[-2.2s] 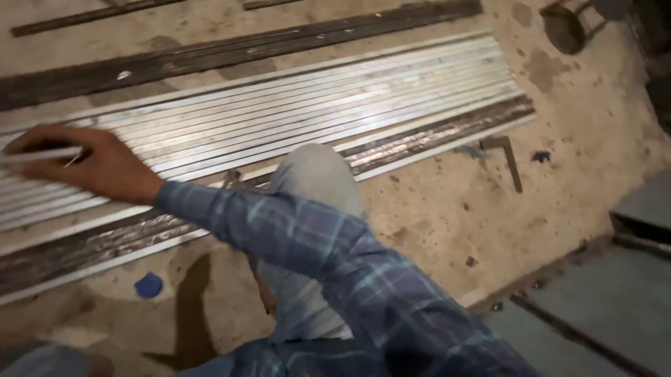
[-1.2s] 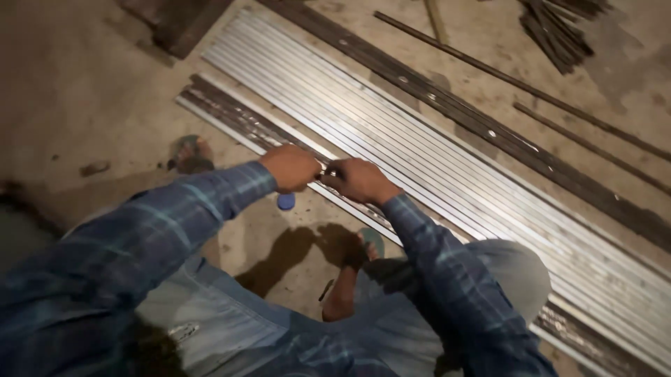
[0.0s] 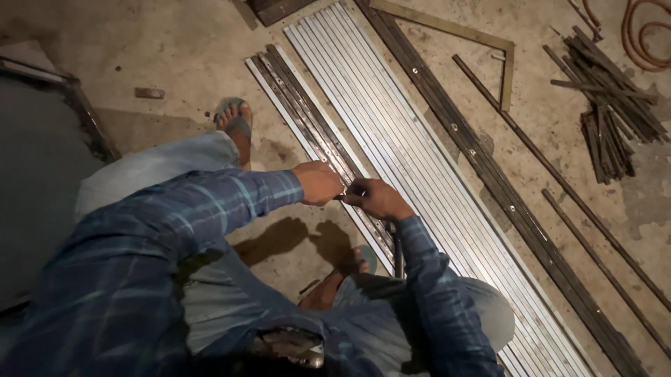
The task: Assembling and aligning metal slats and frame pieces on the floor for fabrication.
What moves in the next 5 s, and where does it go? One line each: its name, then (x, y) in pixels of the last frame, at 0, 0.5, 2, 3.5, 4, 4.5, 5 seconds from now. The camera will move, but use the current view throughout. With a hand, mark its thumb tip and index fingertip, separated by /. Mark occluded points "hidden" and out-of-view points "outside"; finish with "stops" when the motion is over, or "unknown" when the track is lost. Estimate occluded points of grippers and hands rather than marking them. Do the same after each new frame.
small dark metal piece: (347, 195) (348, 192) (350, 180) (368, 136) (367, 126) (353, 121) (373, 135)
left hand: (324, 196)/(323, 196) (326, 193)/(324, 194) (327, 183)/(329, 179) (376, 125)/(373, 129) (372, 111)/(369, 119) (360, 97)/(363, 112) (371, 115)/(375, 125)
right hand: (344, 200)/(351, 195) (347, 200)/(353, 190) (349, 185)/(354, 177) (373, 133)/(363, 138) (375, 131)/(363, 134) (380, 137)/(377, 138) (368, 143)/(376, 135)

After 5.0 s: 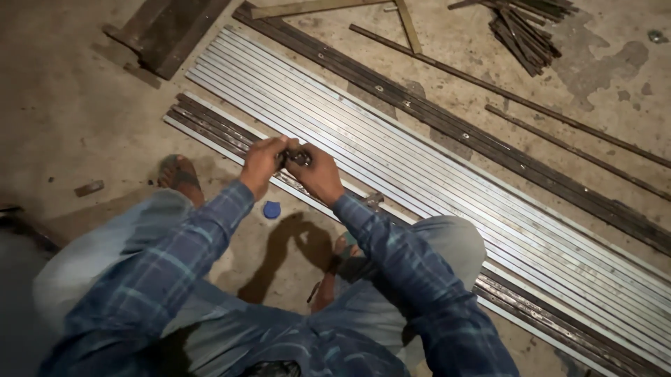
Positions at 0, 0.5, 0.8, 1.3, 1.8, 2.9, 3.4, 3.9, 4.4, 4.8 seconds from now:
small dark metal piece: (294, 155) (316, 138) (332, 152) (318, 186) (332, 135) (333, 115) (334, 117) (330, 115) (330, 119) (327, 120)
left hand: (283, 138)/(294, 144) (311, 127)/(312, 134) (330, 146)/(326, 152) (280, 132)/(282, 127) (223, 57)/(225, 60) (229, 71)/(223, 71) (228, 72)/(223, 72) (228, 77)/(221, 77) (228, 81)/(223, 82) (226, 82)/(223, 84)
right hand: (288, 165)/(296, 153) (314, 146)/(322, 135) (318, 153)/(328, 147) (309, 186)/(314, 185) (318, 138)/(327, 132) (321, 116)/(329, 113) (322, 118)/(332, 116) (314, 122)/(327, 113) (317, 125)/(325, 119) (315, 127)/(319, 119)

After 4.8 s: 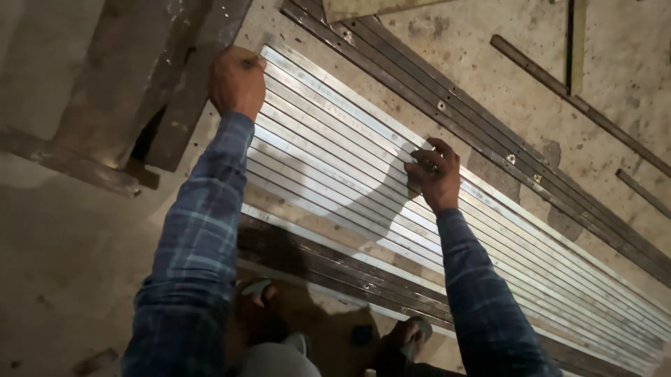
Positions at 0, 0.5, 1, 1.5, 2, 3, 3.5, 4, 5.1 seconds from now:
small dark metal piece: (429, 164) (431, 168) (430, 170) (430, 169) (428, 158) hidden hidden hidden (402, 228)
left hand: (262, 62)/(255, 62) (265, 75)/(249, 61) (271, 75)/(253, 75) (274, 78)/(254, 75) (267, 77)/(253, 77) (213, 209)/(204, 204) (215, 214)/(200, 206) (212, 214)/(204, 203) (242, 141)/(222, 115)
right hand: (407, 169)/(416, 157) (409, 168)/(416, 157) (408, 168)/(414, 158) (408, 168)/(414, 158) (409, 169)/(415, 159) (355, 260)/(357, 252) (354, 258)/(357, 250) (355, 257)/(359, 250) (390, 218)/(392, 215)

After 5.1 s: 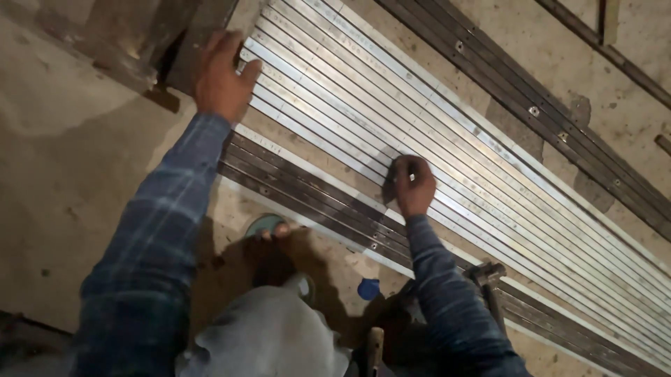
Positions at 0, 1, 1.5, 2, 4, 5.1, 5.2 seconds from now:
small dark metal piece: (410, 175) (376, 70) (367, 74) hidden hidden hidden hidden
left hand: (258, 63)/(241, 33) (286, 11)/outside (284, 6)/outside (282, 5)/outside unknown
right hand: (399, 163)/(401, 161) (355, 77)/(373, 42) (357, 78)/(361, 52) (359, 78)/(360, 51) (362, 131)/(363, 114) (560, 246)/(568, 236) (562, 228)/(569, 216)

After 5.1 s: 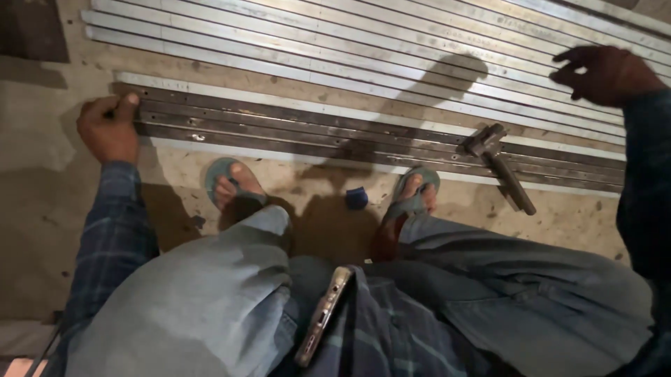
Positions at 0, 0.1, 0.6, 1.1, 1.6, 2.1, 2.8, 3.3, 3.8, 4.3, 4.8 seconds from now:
small dark metal piece: hidden hidden hidden hidden hidden hidden (256, 119) (233, 106) stops
left hand: (133, 103)/(120, 105) (135, 106)/(122, 107) (132, 102)/(121, 104) (122, 92)/(110, 93) (107, 104)/(88, 96) (116, 106)/(102, 106) (122, 106)/(115, 108) (119, 107)/(106, 106) (119, 107)/(105, 110) (114, 101)/(103, 107) (119, 103)/(117, 110)
right hand: (553, 85)/(562, 71) (547, 61)/(556, 45) (541, 51)/(549, 32) (524, 43)/(531, 28) (514, 64)/(516, 50) (438, 121)/(438, 108) (244, 129)/(239, 115) (220, 121)/(217, 102) stops

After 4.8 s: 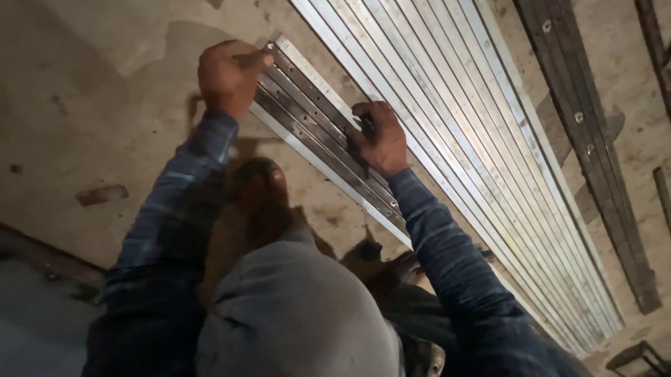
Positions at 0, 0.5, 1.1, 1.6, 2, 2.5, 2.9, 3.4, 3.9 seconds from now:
small dark metal piece: (366, 125) (367, 124) (369, 131) (371, 140) (376, 145) (426, 136) (436, 137) stops
left hand: (269, 56)/(257, 58) (264, 55)/(253, 54) (247, 96)/(239, 87) (245, 90)/(237, 76) (250, 86)/(240, 72) (251, 78)/(236, 72) (255, 75)/(240, 59) (258, 70)/(247, 65) (255, 70)/(246, 65)
right hand: (348, 130)/(358, 113) (349, 129)/(358, 113) (353, 137)/(358, 118) (358, 140)/(363, 126) (365, 147)/(369, 135) (406, 137)/(411, 127) (420, 137)/(426, 130) stops

